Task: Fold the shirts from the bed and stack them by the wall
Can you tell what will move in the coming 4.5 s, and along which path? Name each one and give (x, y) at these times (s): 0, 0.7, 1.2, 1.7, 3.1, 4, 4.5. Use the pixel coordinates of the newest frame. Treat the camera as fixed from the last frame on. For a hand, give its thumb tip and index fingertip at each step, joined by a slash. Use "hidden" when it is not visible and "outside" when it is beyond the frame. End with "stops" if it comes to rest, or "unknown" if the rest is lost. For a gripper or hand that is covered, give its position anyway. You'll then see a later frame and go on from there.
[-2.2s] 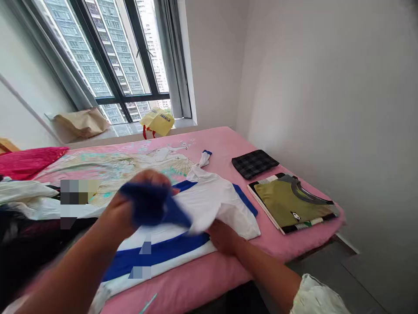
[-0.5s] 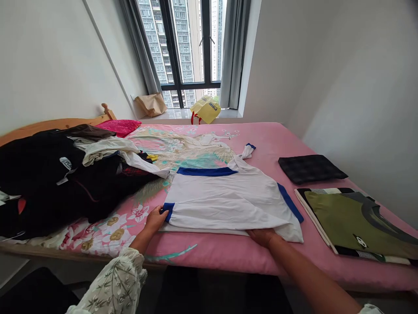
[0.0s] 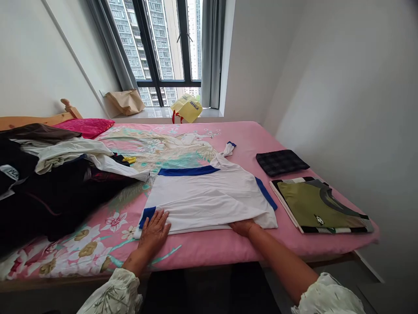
left hand: (168, 223)/(168, 212) (164, 225)/(164, 211) (166, 226)/(165, 212) (165, 226)/(164, 212) (166, 221)/(168, 207) (184, 206)/(183, 195) (201, 210)/(200, 197)
right hand: (228, 221)/(222, 213) (249, 226)/(248, 219) (218, 212)/(219, 199) (212, 200)/(215, 190) (228, 211)/(223, 199) (227, 212)/(222, 201) unknown

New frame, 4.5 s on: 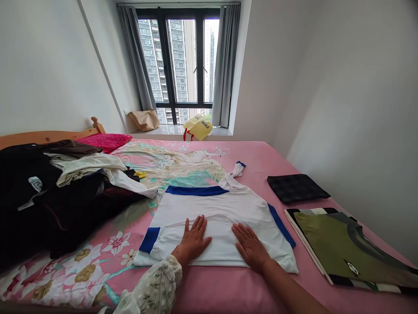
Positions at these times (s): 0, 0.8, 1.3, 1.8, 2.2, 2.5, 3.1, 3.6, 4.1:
white long-sleeved shirt with blue trim: (217, 225) (212, 222) (213, 223) (214, 224) (212, 227) (213, 225) (211, 219) (212, 218) (208, 225)
left hand: (209, 238)/(209, 221) (203, 246)/(202, 226) (158, 235)/(163, 226) (164, 239)/(162, 225) (181, 248)/(180, 229) (192, 220)/(192, 211) (179, 192)/(179, 187) (175, 190)/(176, 187) unknown

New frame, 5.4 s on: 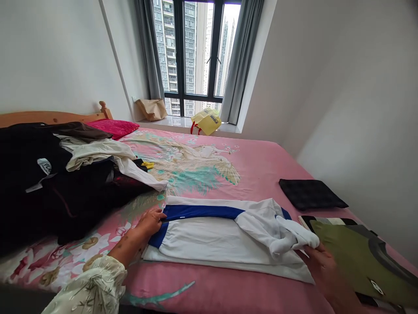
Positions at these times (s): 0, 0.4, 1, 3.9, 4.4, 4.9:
white long-sleeved shirt with blue trim: (225, 232) (227, 233) (228, 230) (222, 230) (229, 236) (239, 246)
left hand: (160, 221)/(168, 216) (177, 227)/(176, 217) (236, 258)/(229, 227) unknown

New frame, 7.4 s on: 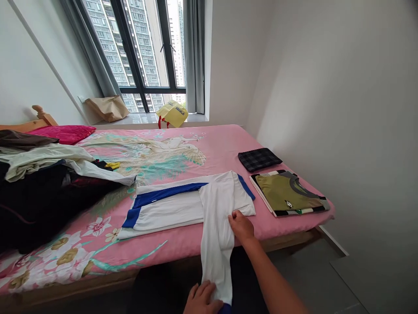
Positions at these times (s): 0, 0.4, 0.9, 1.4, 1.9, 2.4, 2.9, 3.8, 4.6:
right hand: (230, 216)/(232, 218) (232, 214)/(233, 218) (239, 210)/(238, 210) (236, 184)/(235, 185) (228, 172)/(230, 175) (229, 168)/(230, 167) (220, 179)/(220, 173) (234, 197)/(234, 188) (218, 231)/(214, 219)

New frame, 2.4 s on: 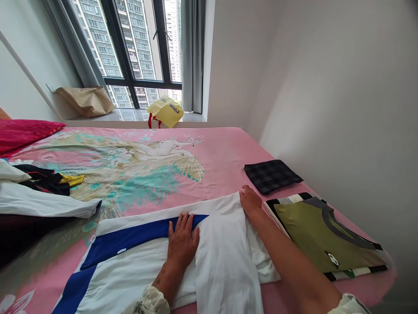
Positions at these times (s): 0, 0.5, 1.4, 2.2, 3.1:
white long-sleeved shirt with blue trim: (180, 249) (180, 253) (181, 257) (191, 271) (193, 297)
right hand: (239, 192)/(239, 189) (226, 210)/(226, 198) (251, 249)/(249, 229) outside/(225, 313) outside

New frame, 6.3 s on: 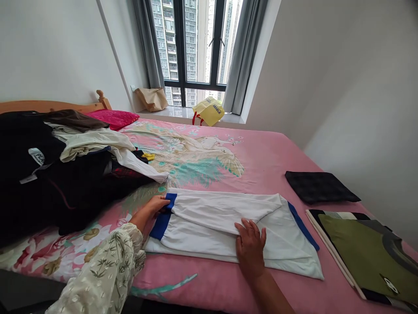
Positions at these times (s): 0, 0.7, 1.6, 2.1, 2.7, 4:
white long-sleeved shirt with blue trim: (225, 225) (226, 223) (225, 224) (227, 225) (231, 225) (243, 261)
left hand: (174, 204)/(171, 203) (190, 210)/(187, 199) (234, 219)/(240, 212) (214, 256)/(218, 231) (166, 239)/(179, 230) (176, 245)/(173, 229)
right hand: (243, 236)/(236, 225) (213, 210)/(212, 201) (250, 208)/(245, 202) (271, 242)/(264, 223) (301, 260)/(283, 245) (235, 257)/(236, 238)

